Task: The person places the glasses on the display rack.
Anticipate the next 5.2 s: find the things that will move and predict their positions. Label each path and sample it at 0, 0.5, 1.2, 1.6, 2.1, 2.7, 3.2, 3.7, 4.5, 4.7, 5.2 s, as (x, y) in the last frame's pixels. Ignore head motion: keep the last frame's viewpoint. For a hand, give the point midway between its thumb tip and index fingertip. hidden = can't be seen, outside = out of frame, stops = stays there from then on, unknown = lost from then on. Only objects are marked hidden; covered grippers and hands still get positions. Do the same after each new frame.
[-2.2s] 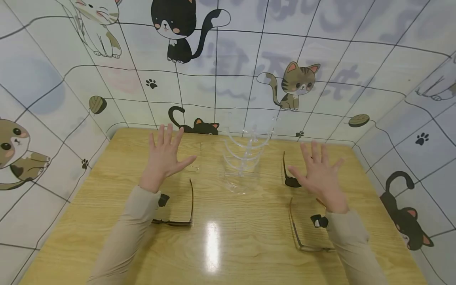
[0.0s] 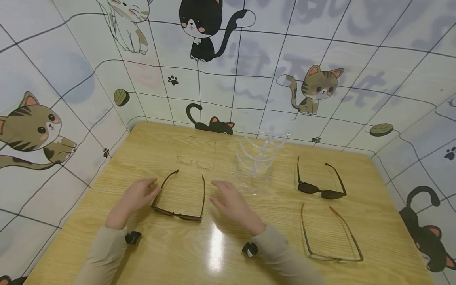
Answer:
brown sunglasses: (176, 214) (176, 214) (176, 214) (181, 214) (191, 212) (204, 212) (218, 211) (232, 209) (247, 202) (250, 197) (255, 186)
left hand: (161, 184) (162, 189) (162, 191) (164, 191) (174, 189) (185, 186) (199, 185) (213, 183) (228, 177) (231, 174) (235, 166)
right hand: (213, 191) (207, 197) (205, 200) (209, 199) (219, 197) (234, 196) (248, 197) (262, 195) (277, 190) (279, 185) (283, 174)

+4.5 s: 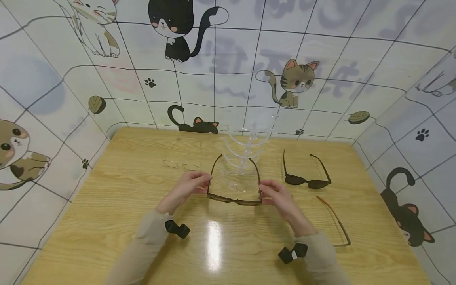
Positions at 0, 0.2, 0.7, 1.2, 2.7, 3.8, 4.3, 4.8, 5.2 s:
brown sunglasses: (234, 200) (237, 196) (241, 184) (243, 172) stops
left hand: (214, 177) (217, 174) (220, 165) (223, 157) (223, 157) (219, 157) (211, 158) (199, 161) (189, 163)
right hand: (263, 185) (265, 181) (268, 170) (268, 160) (266, 158) (269, 158) (265, 161) (252, 167) (238, 170)

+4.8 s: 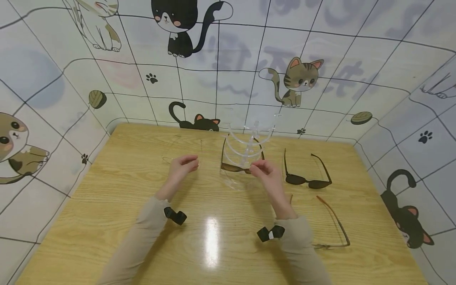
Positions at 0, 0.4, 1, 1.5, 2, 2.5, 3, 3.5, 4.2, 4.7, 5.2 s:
thin gold wire glasses: (180, 162) (180, 162) (180, 162) (180, 162) (180, 162) (180, 162) (180, 163) (177, 165) (173, 168) (175, 171) (186, 178)
left hand: (200, 159) (190, 161) (172, 161) (160, 157) (161, 150) (165, 149) (165, 149) (160, 150) (154, 156) (155, 159) (165, 164)
right hand: (254, 166) (239, 169) (220, 168) (207, 167) (201, 163) (203, 158) (202, 158) (200, 160) (197, 161) (202, 162) (215, 168)

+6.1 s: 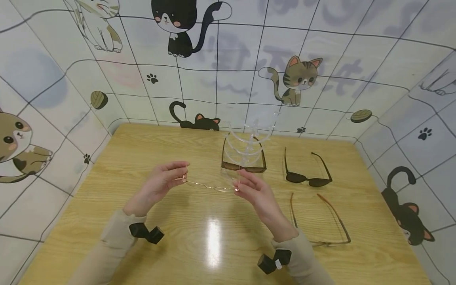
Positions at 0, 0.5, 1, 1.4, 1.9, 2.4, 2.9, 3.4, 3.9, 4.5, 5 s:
thin gold wire glasses: (210, 187) (222, 191) (234, 187) (240, 176) (243, 160) stops
left hand: (190, 167) (203, 169) (214, 166) (220, 159) (224, 148) (226, 145) (228, 146) (228, 147) (223, 149) (225, 168) (240, 181)
right hand: (241, 179) (253, 185) (263, 181) (269, 167) (271, 151) (271, 147) (271, 149) (271, 150) (275, 152) (283, 165) (292, 175)

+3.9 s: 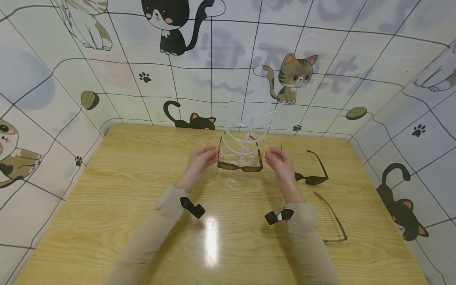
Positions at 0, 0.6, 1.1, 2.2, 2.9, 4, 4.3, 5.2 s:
gray glasses with orange temples: (326, 241) (326, 241) (326, 241) (326, 241) (326, 241) (326, 239) (324, 236) (318, 225)
left hand: (219, 149) (221, 168) (236, 181) (282, 210) (297, 224) (298, 224) (297, 218) (285, 205)
right hand: (271, 151) (279, 164) (289, 174) (329, 195) (343, 208) (342, 216) (339, 213) (334, 199)

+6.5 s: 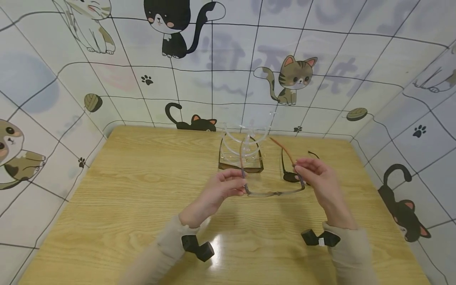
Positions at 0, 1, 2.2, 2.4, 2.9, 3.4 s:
gray glasses with orange temples: (276, 193) (250, 157) (248, 147) stops
left hand: (249, 180) (226, 144) (225, 133) (225, 134) (225, 134) (223, 145)
right hand: (299, 165) (274, 135) (272, 129) (272, 129) (272, 130) (278, 137)

